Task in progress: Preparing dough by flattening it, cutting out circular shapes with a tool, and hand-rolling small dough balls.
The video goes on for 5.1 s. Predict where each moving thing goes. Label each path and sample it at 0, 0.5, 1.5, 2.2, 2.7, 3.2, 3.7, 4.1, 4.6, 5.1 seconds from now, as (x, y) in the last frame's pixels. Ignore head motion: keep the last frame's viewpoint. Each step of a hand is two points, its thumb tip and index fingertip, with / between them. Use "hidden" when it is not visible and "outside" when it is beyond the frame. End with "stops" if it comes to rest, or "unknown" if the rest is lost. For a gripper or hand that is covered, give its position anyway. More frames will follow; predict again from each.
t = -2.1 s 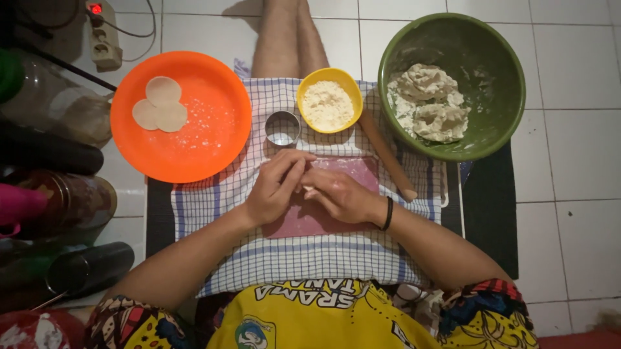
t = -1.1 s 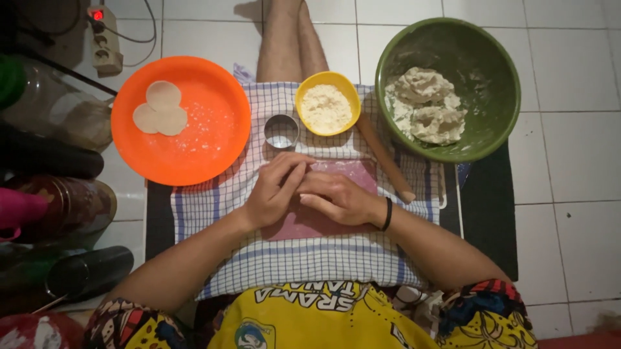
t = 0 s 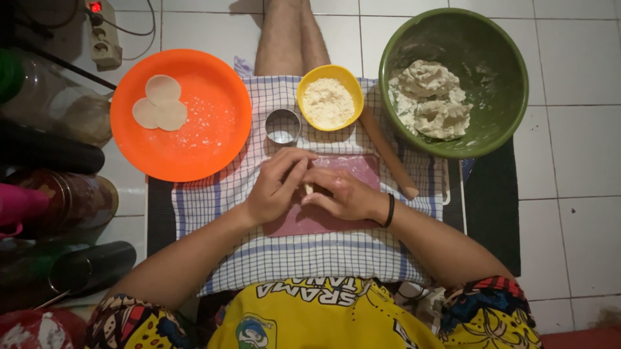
small piece of dough: (309, 189) (310, 196) (314, 192) (322, 193) (322, 189) (319, 192) (316, 195) (322, 194) (316, 193) (312, 193)
right hand: (304, 202)/(303, 187) (303, 203)/(301, 197) (305, 202)/(301, 195) (311, 197)/(315, 200) (311, 196)/(315, 197) (308, 190)/(305, 190) (300, 210)/(302, 200) (304, 206)/(314, 198) (302, 207)/(307, 199) (310, 196)/(317, 199)

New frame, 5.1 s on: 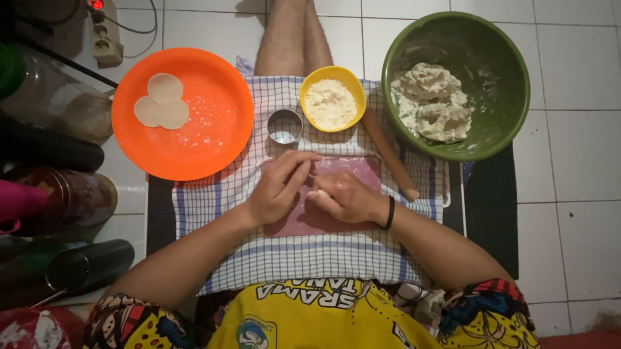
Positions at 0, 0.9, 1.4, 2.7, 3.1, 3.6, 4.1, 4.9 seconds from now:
right hand: (312, 196)/(319, 199) (308, 198)/(310, 190) (307, 199)/(311, 189) (309, 200)/(315, 198) (319, 190)/(316, 195) (308, 195)/(302, 189) (310, 192)/(308, 193) (310, 194)/(304, 187)

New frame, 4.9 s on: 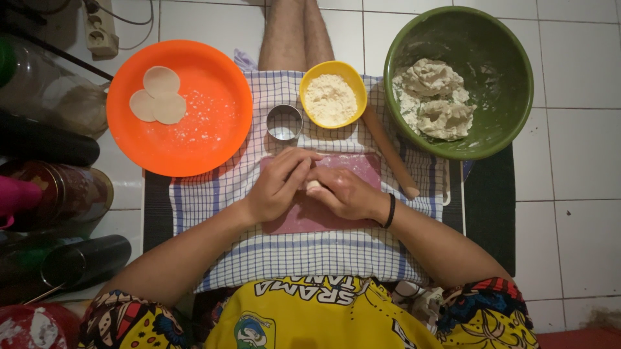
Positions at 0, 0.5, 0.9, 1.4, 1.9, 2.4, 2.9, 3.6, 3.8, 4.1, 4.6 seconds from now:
small piece of dough: (313, 184) (323, 184) (322, 185) (323, 190) (326, 185) (321, 192) (323, 192) (316, 181) (318, 180) (317, 177) (313, 179)
left hand: (305, 162)/(322, 158) (305, 164)/(322, 158) (306, 164)/(322, 156) (306, 164)/(323, 158) (305, 164)/(321, 158) (310, 166)/(321, 159) (323, 200)/(332, 180) (323, 190)/(325, 171) (321, 186)/(322, 171) (320, 188)/(315, 167) (321, 190)/(311, 174)
right hand: (310, 190)/(304, 184) (312, 192)/(314, 190) (308, 197)/(313, 190) (308, 202)/(316, 197) (313, 189)/(320, 197) (313, 190)/(302, 192) (322, 194)/(322, 203) (316, 175)/(320, 189) (317, 176)/(322, 190) (316, 181)/(314, 183) (313, 183)/(313, 184)

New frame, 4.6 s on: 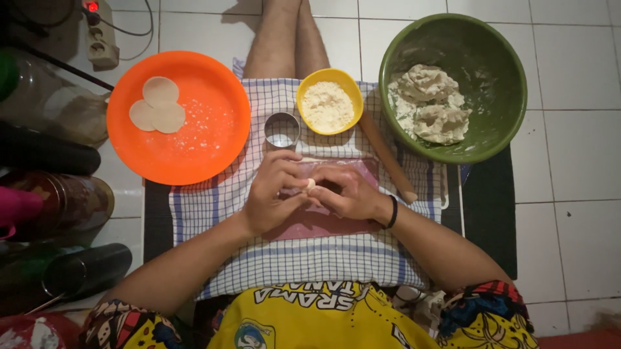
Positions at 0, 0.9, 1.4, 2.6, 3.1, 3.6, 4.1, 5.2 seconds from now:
small piece of dough: (310, 185) hidden hidden (315, 184) (309, 167) (309, 177) (307, 188) (314, 189)
left hand: (317, 196)/(307, 180) (321, 197)/(321, 179) (316, 195)/(316, 181) (319, 191)/(312, 173) (309, 175)/(306, 170) (309, 176)/(308, 180) (311, 185)/(305, 184) (314, 178)/(308, 191)
right hand: (309, 190)/(310, 191) (311, 190)/(311, 191) (310, 192)/(310, 192) (310, 186)/(313, 185) (311, 181)/(305, 151) (303, 182)/(307, 181) (302, 194)/(314, 205) (310, 194)/(318, 199)

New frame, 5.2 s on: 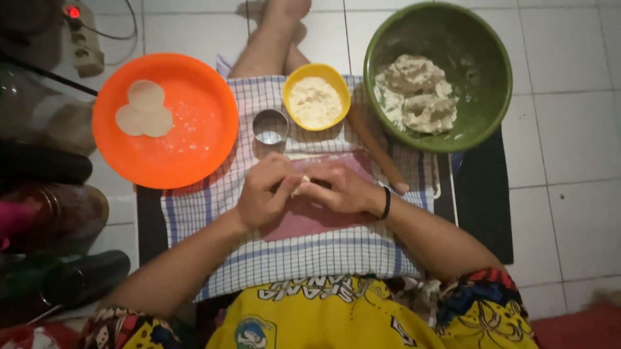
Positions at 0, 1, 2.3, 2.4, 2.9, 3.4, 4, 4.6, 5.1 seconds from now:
small piece of dough: (302, 183) (315, 181) hidden hidden hidden hidden hidden hidden (429, 95)
left hand: (300, 172)/(296, 186) (322, 193)/(318, 185) (420, 105)/(412, 99) (417, 110)/(410, 101) (421, 111)/(409, 97) (408, 112)/(406, 98) (406, 58)/(408, 57) (413, 85)/(406, 85) (413, 96)/(413, 92)
right hand: (297, 189)/(307, 193) (427, 108)/(426, 100) (451, 106)/(463, 104) (457, 106)/(460, 103) (470, 95)/(462, 83) (484, 77)/(473, 70) (464, 76)/(451, 69) (430, 106)/(437, 103) (445, 99)/(443, 95)

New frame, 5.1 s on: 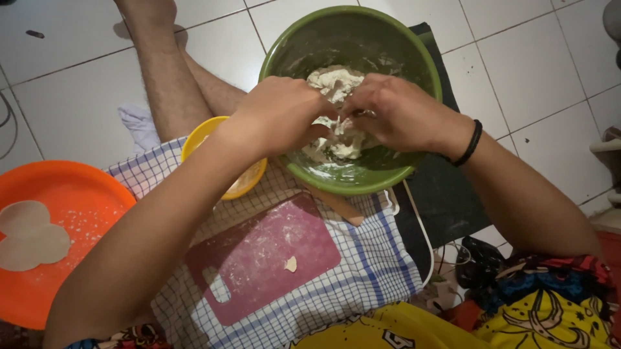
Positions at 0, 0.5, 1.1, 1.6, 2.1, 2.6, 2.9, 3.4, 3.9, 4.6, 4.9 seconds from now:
small piece of dough: (339, 123) (341, 120) (337, 116) (338, 116) (347, 112) hidden hidden hidden hidden hidden hidden
left hand: (323, 130)/(322, 123) (325, 131)/(320, 129) (330, 127)/(324, 120) (333, 126)/(319, 123) (330, 125)/(318, 126) (324, 123)/(319, 124) (324, 121)/(321, 120) (332, 125)/(323, 118) (329, 152)/(343, 122) (325, 138)/(334, 124) (330, 129)/(326, 123)
right hand: (357, 124)/(353, 120) (353, 117)/(345, 114) (350, 129)/(342, 113) (356, 125)/(342, 117) (357, 122)/(344, 110) (348, 128)/(342, 107) (355, 122)/(343, 106) (362, 108)/(357, 91) (354, 122)/(356, 95) (366, 133)/(356, 98) (366, 145)/(356, 97)

